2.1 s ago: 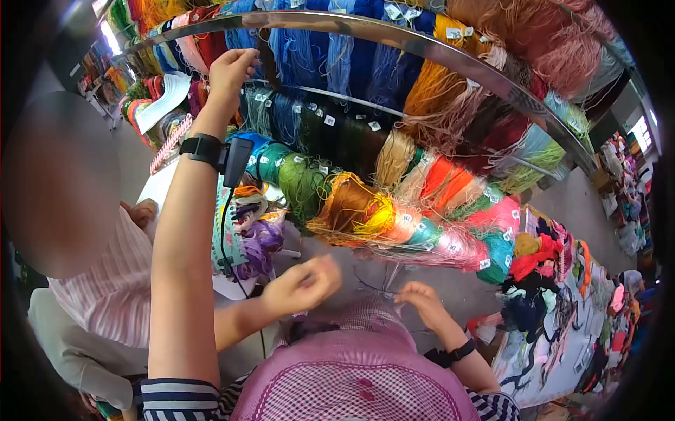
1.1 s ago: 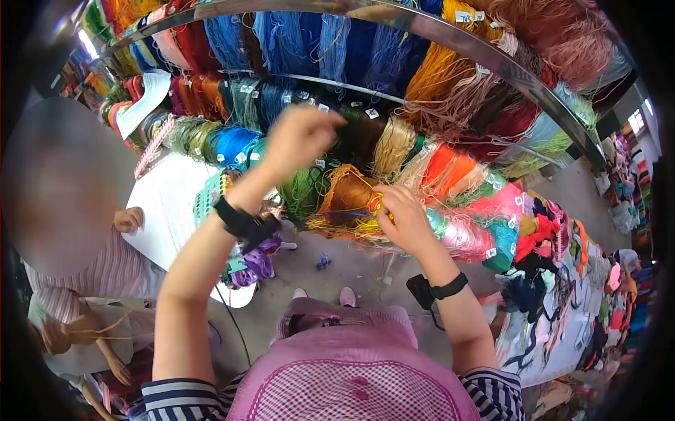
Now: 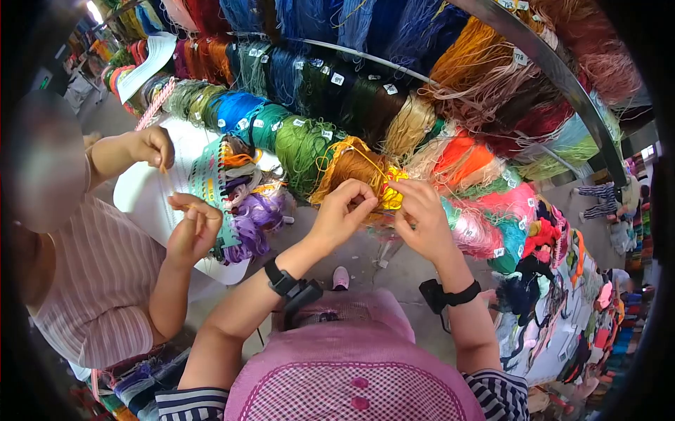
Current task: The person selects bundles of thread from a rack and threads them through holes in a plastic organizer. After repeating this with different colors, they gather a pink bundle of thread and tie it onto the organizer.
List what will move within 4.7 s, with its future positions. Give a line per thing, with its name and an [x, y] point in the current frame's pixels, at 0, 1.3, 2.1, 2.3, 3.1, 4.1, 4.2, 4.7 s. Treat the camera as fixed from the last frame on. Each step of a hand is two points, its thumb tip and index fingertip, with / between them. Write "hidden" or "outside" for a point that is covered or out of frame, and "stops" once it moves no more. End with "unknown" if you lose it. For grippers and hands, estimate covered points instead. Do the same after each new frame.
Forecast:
blue thread strands: [380, 195] [410, 275] [412, 294] [411, 292] [389, 287] [137, 212] [144, 222] [167, 192]
left hand: [374, 200]/[369, 200] outside outside outside outside [119, 273]/[123, 274] [122, 306]/[123, 309] [157, 196]/[163, 195]
right hand: [402, 216]/[410, 216] [455, 259]/[455, 266] [480, 301]/[475, 307] [474, 300]/[469, 309] [449, 292]/[445, 299] [328, 153]/[330, 162] [294, 152]/[295, 157] [193, 173]/[195, 172]

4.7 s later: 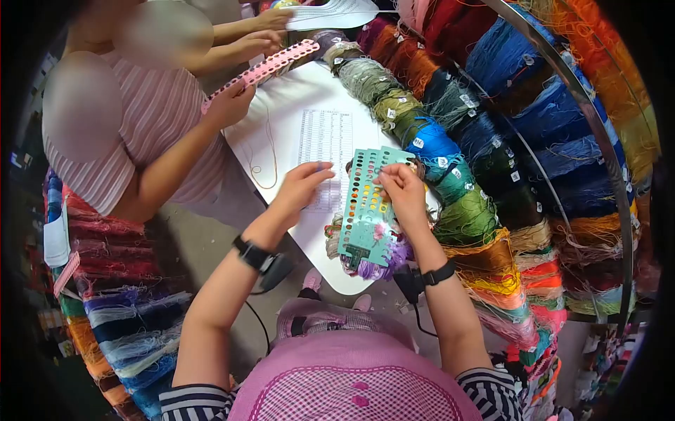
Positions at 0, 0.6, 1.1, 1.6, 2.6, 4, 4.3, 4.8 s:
teal plastic thread organizer: [371, 205] [374, 230] [375, 235] [374, 235] [382, 217] [382, 217] [382, 217] [375, 219]
blue thread strands: [340, 173] [353, 158] [340, 168] [340, 177] [256, 180] [322, 188] [356, 177] [378, 164]
left hand: [330, 171]/[332, 172] [361, 177]/[363, 170] [336, 174]/[337, 176] [340, 184]/[339, 186] [282, 171]/[306, 178] [203, 165]/[208, 171] [346, 172]/[352, 176] [364, 166]/[367, 172]
right hand: [382, 175]/[381, 174] [370, 170]/[370, 168] [353, 189]/[365, 173] [348, 195]/[363, 165] [298, 186]/[293, 195] [591, 307]/[588, 301] [430, 194]/[430, 189] [371, 177]/[379, 174]

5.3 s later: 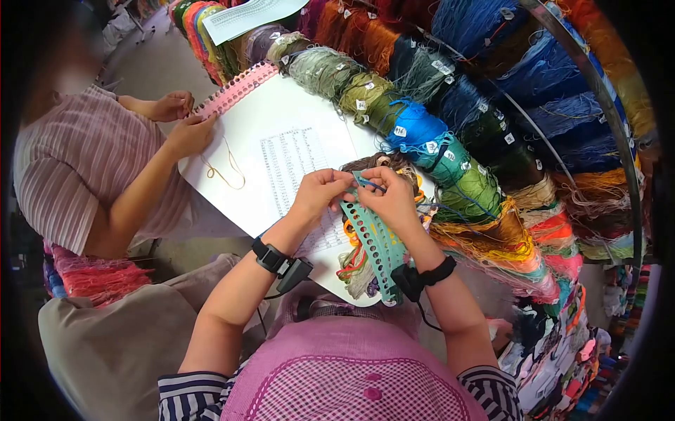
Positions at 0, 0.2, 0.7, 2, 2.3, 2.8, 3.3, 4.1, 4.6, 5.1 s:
teal plastic thread organizer: [374, 238] [378, 240] [375, 236] [407, 248] [407, 248] [407, 248] [407, 248] [384, 234] [381, 243] [379, 247]
blue thread strands: [365, 183] [367, 185] [350, 184] [336, 235] stops
left hand: [349, 180]/[353, 180] [355, 181]/[357, 181] [324, 173]/[330, 168] [401, 89]/[380, 106] [511, 41]/[499, 33] [502, 198]/[502, 191] [375, 130]/[371, 129] [365, 181]/[368, 188] [371, 180]/[375, 182] [368, 181]/[370, 186]
right hand: [355, 193]/[367, 178] [355, 195]/[364, 180] [357, 197]/[366, 179] [556, 225]/[555, 238] [584, 340]/[574, 347] [533, 210]/[526, 207] [518, 299]/[518, 298] [400, 189]/[398, 186] [377, 194]/[383, 182] [374, 196]/[380, 186]

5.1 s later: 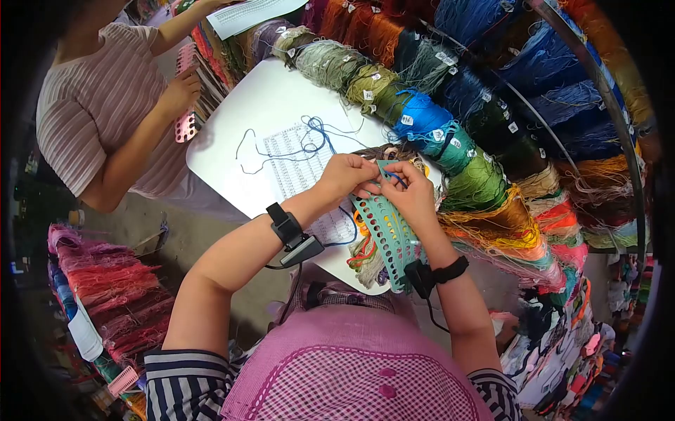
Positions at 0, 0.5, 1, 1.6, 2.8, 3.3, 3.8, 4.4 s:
teal plastic thread organizer: [390, 229] [388, 227] [384, 241] [378, 233] [439, 235] [575, 336] [560, 360] [550, 372]
printed paper sheet: [301, 174] [301, 174] [301, 174] [301, 174] [313, 189] [284, 184] [439, 262] [519, 302]
left hand: [377, 168]/[379, 173] [353, 162]/[357, 162] [388, 191]/[379, 198] [133, 112]/[143, 118] [298, 214]/[282, 178] [281, 216]/[259, 188] unknown
right hand: [384, 183]/[388, 173] [384, 185]/[388, 174] [374, 189]/[393, 161] [375, 186]/[390, 162] [452, 271]/[454, 238] [548, 345]/[559, 322] unknown

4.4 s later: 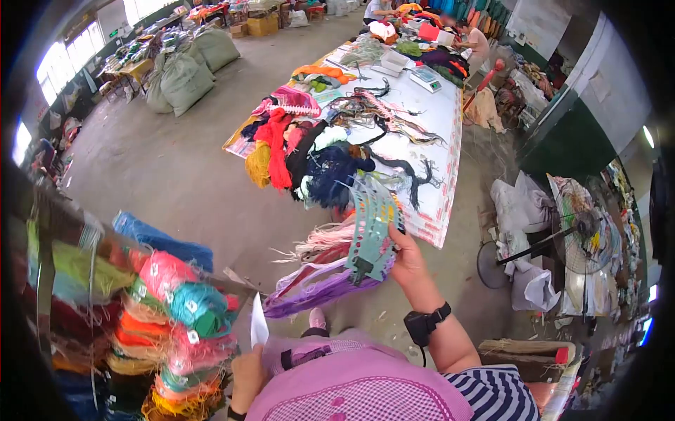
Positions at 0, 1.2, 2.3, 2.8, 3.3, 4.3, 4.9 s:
teal plastic thread organizer: [371, 229] [309, 89] [272, 97] [194, 76] [149, 87] [26, 227] hidden
printed paper sheet: [258, 321] [282, 83] [272, 65] [180, 56] [135, 91] hidden [48, 323]
pale pink thread bundle: hidden [350, 83] [407, 138] [379, 39] [180, 75] [23, 197] hidden
left hand: [259, 361]/[260, 348] [281, 103]/[285, 104] [257, 95]/[257, 95] [185, 84]/[186, 83] [151, 92]/[150, 93] [33, 224]/[31, 228] [70, 343]/[76, 350]
right hand: [391, 228]/[384, 217] [319, 94]/[321, 94] [411, 136]/[418, 135] [351, 34]/[357, 37] [182, 78]/[176, 85] [36, 217]/[33, 220] unknown

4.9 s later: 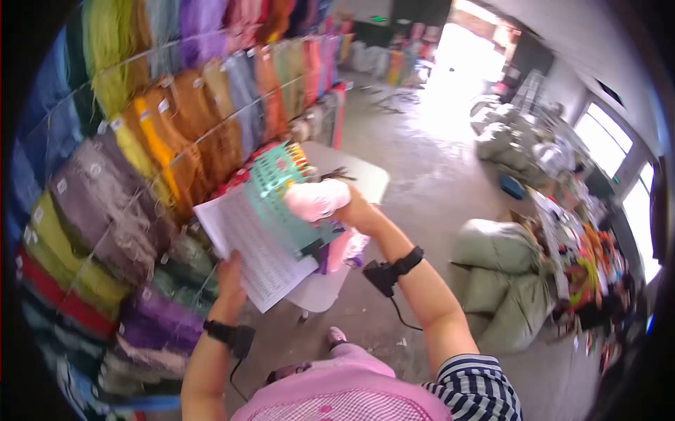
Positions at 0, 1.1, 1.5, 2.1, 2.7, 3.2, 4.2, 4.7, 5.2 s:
teal plastic thread organizer: [285, 200] [304, 232] [301, 227] stops
printed paper sheet: [251, 247] [269, 243] stops
pale pink thread bundle: [317, 200] [410, 167] [283, 264] [274, 278] [297, 278] [281, 286] [281, 299] [284, 295] [280, 294]
left hand: [239, 250]/[243, 245] [309, 257]/[296, 238] [308, 267]/[302, 254] [245, 291]/[257, 296] [318, 308]/[311, 287] [299, 273]/[286, 250] [290, 280]/[293, 268] [306, 279]/[298, 265] [301, 278]/[293, 267]
right hand: [318, 217]/[315, 197] [404, 187]/[392, 182] [311, 249]/[302, 279] [304, 253]/[306, 268] [323, 275]/[295, 284] [304, 278]/[295, 281] [311, 278]/[305, 283] [318, 275]/[314, 276] [312, 271]/[311, 273]

